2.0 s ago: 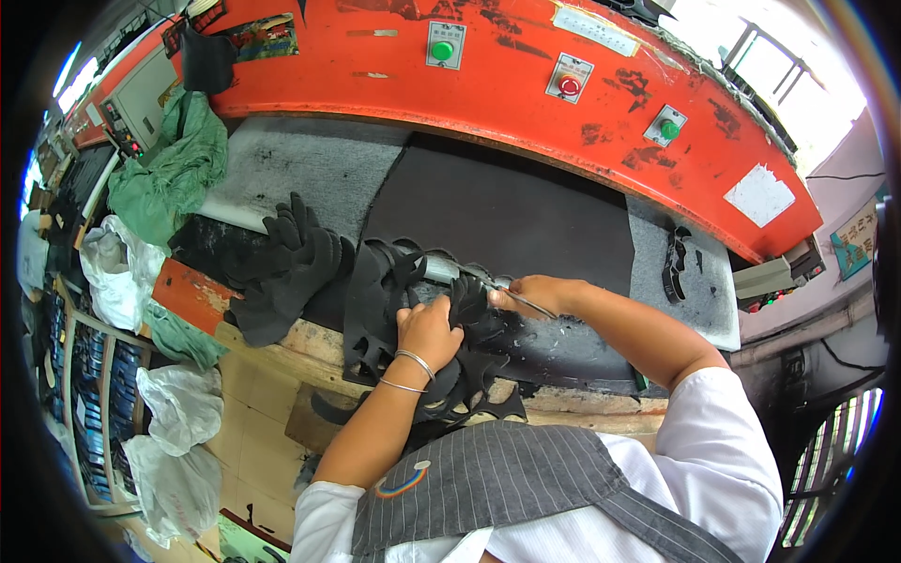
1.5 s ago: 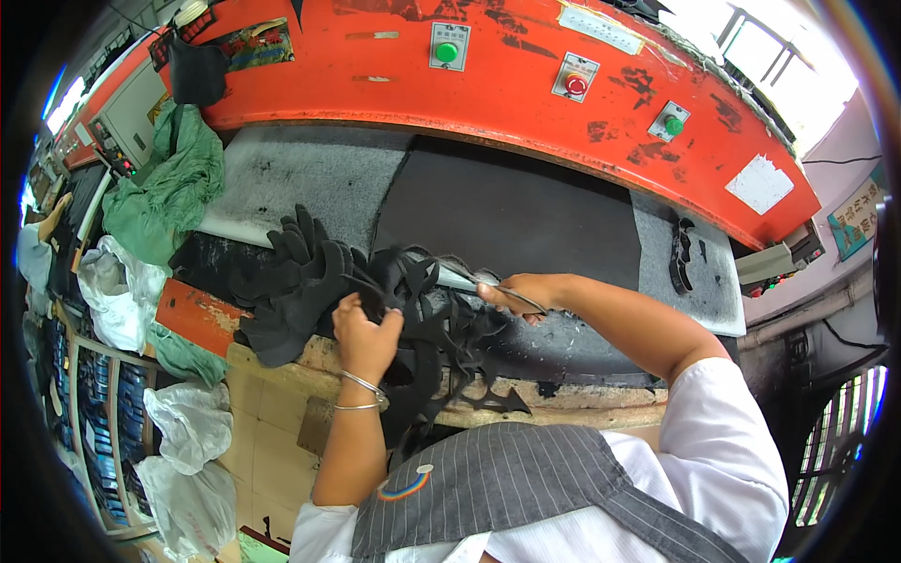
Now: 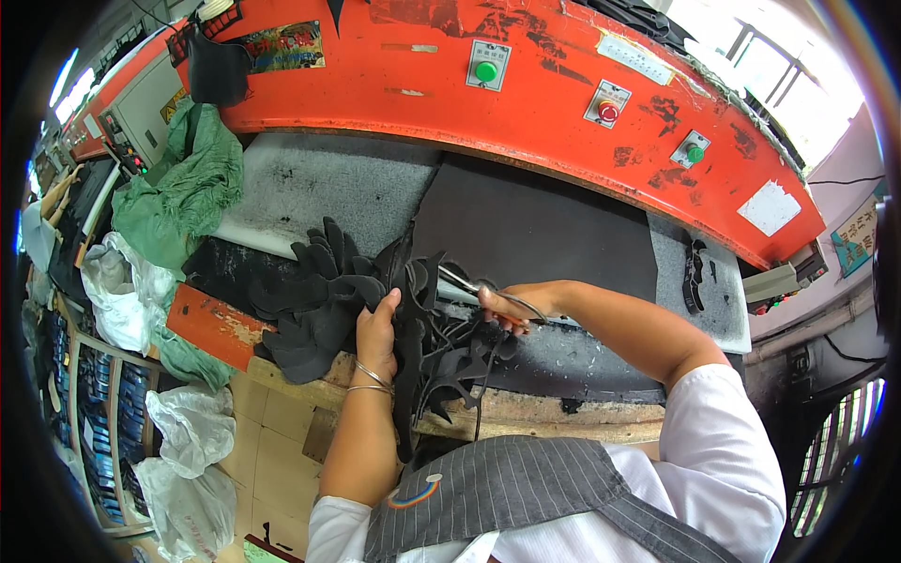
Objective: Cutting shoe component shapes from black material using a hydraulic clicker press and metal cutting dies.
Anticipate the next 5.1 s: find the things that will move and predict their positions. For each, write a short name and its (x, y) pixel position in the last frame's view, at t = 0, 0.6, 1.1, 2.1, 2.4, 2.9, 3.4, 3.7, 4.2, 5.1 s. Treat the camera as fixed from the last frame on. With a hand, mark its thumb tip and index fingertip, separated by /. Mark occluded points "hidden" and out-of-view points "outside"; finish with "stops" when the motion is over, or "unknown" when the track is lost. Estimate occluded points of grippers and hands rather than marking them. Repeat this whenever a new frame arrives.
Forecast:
orange-handled scissors: (486, 294) (472, 312) (536, 401) (517, 387) stops
tangled bunch of black offcuts: (436, 338) (434, 360) (122, 230) hidden hidden hidden hidden hidden hidden hidden
large black sheet with scalloped edge: (538, 236) (538, 236) (538, 236) (538, 236) (538, 236) (538, 236) (538, 236) (538, 236) (552, 234) (578, 301)
curved black scrap strip: hidden hidden hidden (198, 218) (198, 218) (192, 201) (200, 174) hidden hidden hidden
left hand: (396, 293)/(399, 287) (404, 309)/(410, 316) (64, 173)/(83, 174) (483, 227)/(469, 207) (431, 223)/(411, 207) (223, 227)/(184, 232) (210, 212)/(190, 195) (288, 245)/(261, 182) (417, 207)/(384, 207) (412, 360)/(388, 336)
right hand: (480, 288)/(495, 326) (446, 283)/(456, 331) (531, 411)/(543, 392) (601, 356)/(609, 328) (667, 340)/(672, 326) (633, 351)/(642, 335) (594, 358)/(606, 343) (600, 334)/(613, 323) (641, 285)/(653, 295) (673, 373)/(678, 344)

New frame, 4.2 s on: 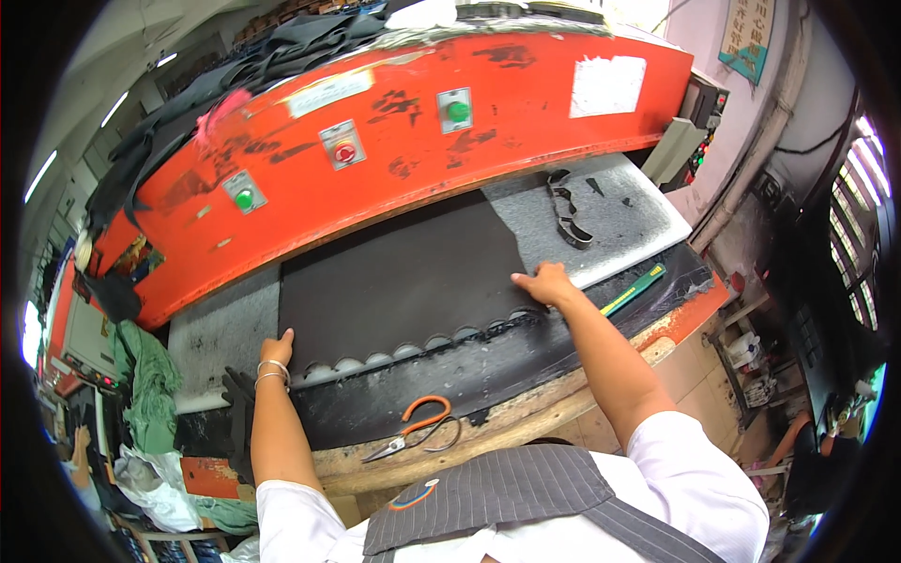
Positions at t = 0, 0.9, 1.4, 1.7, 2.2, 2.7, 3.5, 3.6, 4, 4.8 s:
large black sheet with scalloped edge: (405, 284) (423, 347) (424, 343) (431, 350) (430, 340) (413, 286) (425, 266) (424, 268) (428, 264) (419, 265)
left hand: (293, 330)/(277, 340) (328, 452)/(309, 441) (315, 450)/(313, 450) (318, 431)/(320, 430) (313, 400)/(311, 393) (300, 332)/(295, 332) (397, 309)/(390, 294) (452, 308)/(446, 294) (487, 297)/(483, 288) (483, 291)/(478, 284)
right hand: (512, 277)/(542, 271) (573, 355)/(565, 322) (537, 341)/(544, 312) (555, 335)/(556, 316) (567, 341)/(565, 323) (512, 238)/(514, 239) (526, 236)/(535, 237) (524, 235)/(532, 236) (523, 242)/(530, 242) (560, 235)/(577, 220)

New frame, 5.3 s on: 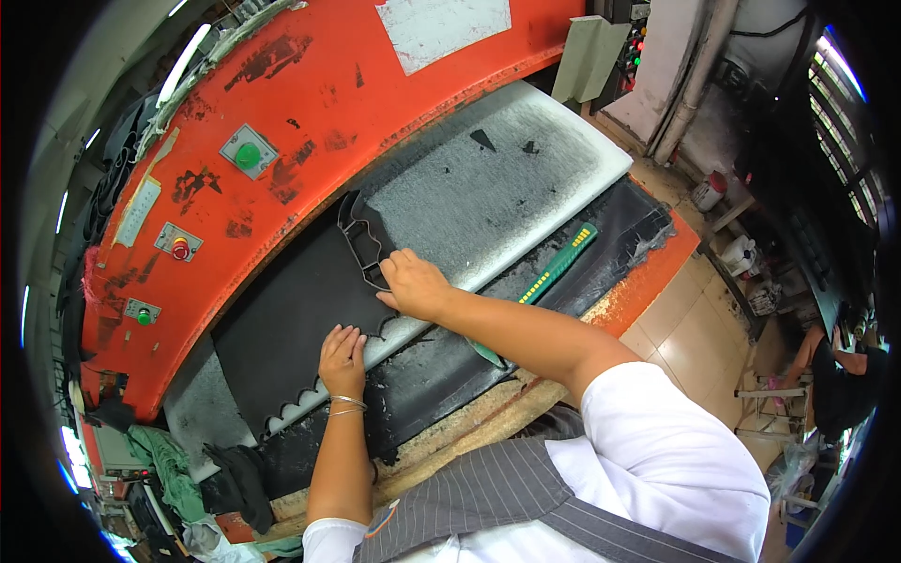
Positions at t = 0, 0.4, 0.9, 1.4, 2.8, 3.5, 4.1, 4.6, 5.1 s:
wavy metal cutting die: (365, 242) (360, 241) (355, 236) (362, 244) hidden hidden (347, 247) (356, 249) (357, 253)
right hand: (382, 298)/(390, 274) (390, 296)/(382, 265) (387, 295)/(379, 264) (406, 298)/(390, 263) (275, 227)/(285, 216) (393, 407)/(381, 388) (368, 291)/(372, 274) (384, 301)/(399, 291) (398, 305)/(416, 293)

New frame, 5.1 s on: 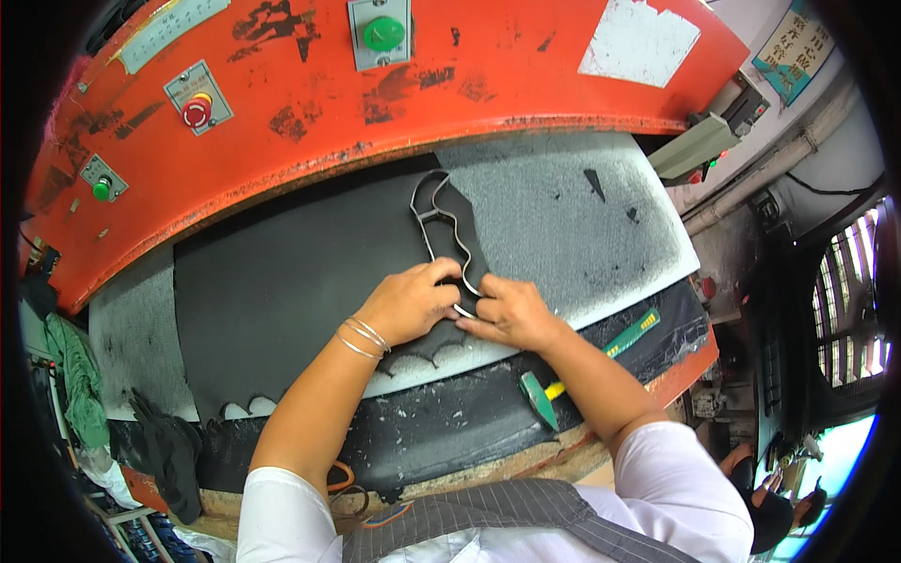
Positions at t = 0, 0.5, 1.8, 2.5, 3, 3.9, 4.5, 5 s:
wavy metal cutting die: (446, 242) (497, 217) (410, 386) (401, 255) (417, 246) (355, 456) stops
wavy black shoe piece: hidden (502, 224) (328, 381) (422, 435) stops
left hand: (454, 312)/(447, 303) (453, 287)/(437, 243) (330, 438)/(312, 416) (394, 291)/(367, 256) (402, 296)/(378, 258) (91, 363)/(107, 345) (408, 503)/(393, 484) (409, 489)/(392, 465)
right hand: (465, 324)/(494, 317) (552, 263)/(562, 270) (473, 486)/(476, 460) (433, 332)/(424, 270) (444, 338)/(430, 296) (432, 297)/(469, 217) (433, 501)/(431, 460) (443, 476)/(435, 449)

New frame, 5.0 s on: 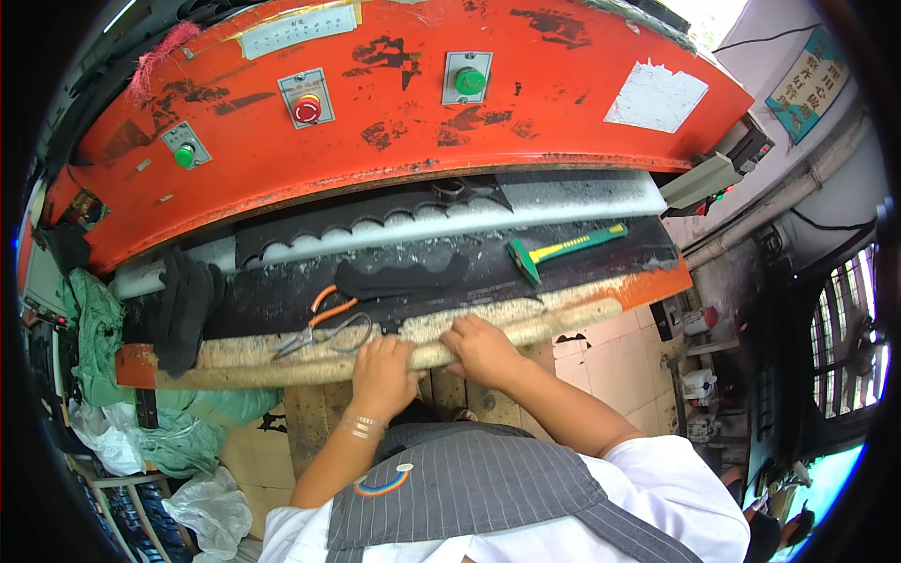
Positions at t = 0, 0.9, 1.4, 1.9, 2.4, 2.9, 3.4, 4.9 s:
wavy metal cutting die: (449, 189) (446, 155) (544, 221) (555, 222) (555, 222) (555, 222) (499, 208) (408, 221)
wavy black shoe piece: hidden (445, 210) (445, 210) (444, 199) (641, 171) (424, 286) (392, 360) (392, 360)
left hand: (421, 373)/(412, 347) (436, 274)/(432, 256) (452, 260)/(450, 243) (430, 225)/(431, 218) (424, 229)/(421, 209) (437, 297)/(439, 292) (410, 275)/(408, 257) (358, 222)/(354, 213)
right hand: (450, 368)/(448, 339) (478, 179)/(495, 186) (557, 280)/(567, 276) (439, 232)/(444, 210) (670, 185)/(669, 187) (508, 282)/(528, 232) (497, 250)/(507, 224) (430, 269)/(430, 223)

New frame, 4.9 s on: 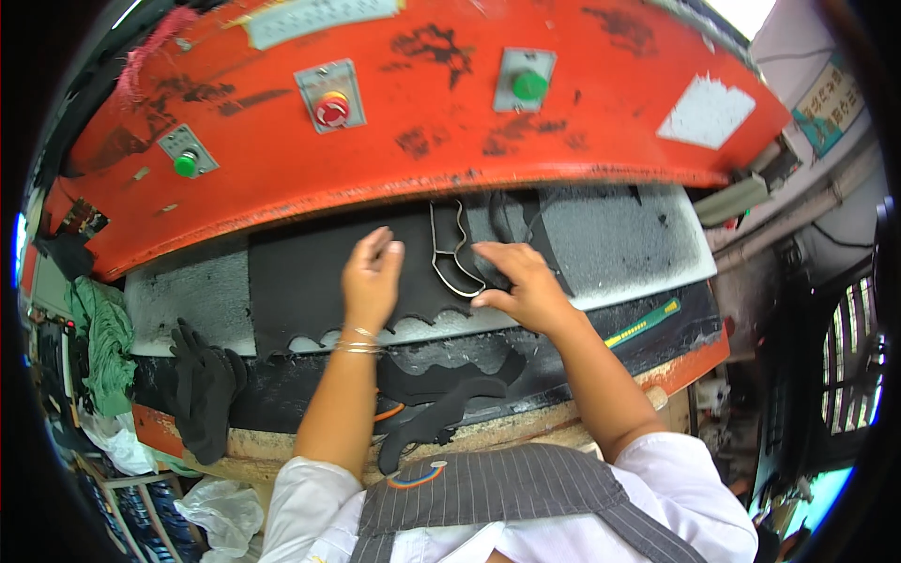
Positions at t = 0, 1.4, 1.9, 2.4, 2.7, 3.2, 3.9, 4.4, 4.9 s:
wavy metal cutting die: (453, 248) (449, 231) (453, 242) (499, 152) (495, 277) (509, 353) (437, 251) (416, 238) (412, 228)
wavy black shoe piece: hidden hidden hidden (508, 154) (507, 276) (499, 349) (410, 425) stops
left hand: (388, 245)/(381, 232) (428, 437)/(427, 410) (437, 308)/(434, 291) (444, 311)/(438, 292) (433, 283)/(474, 277) (523, 413)/(494, 351) (401, 365)/(388, 325) (384, 306)/(386, 279) (387, 290)/(389, 244)
right hand: (477, 302)/(477, 248) (456, 430)/(449, 401) (460, 305)/(474, 299) (525, 174)/(535, 184) (556, 355)/(571, 338) (495, 449)/(492, 417) (435, 326)/(444, 273) (430, 307)/(431, 250) (435, 306)/(423, 266)

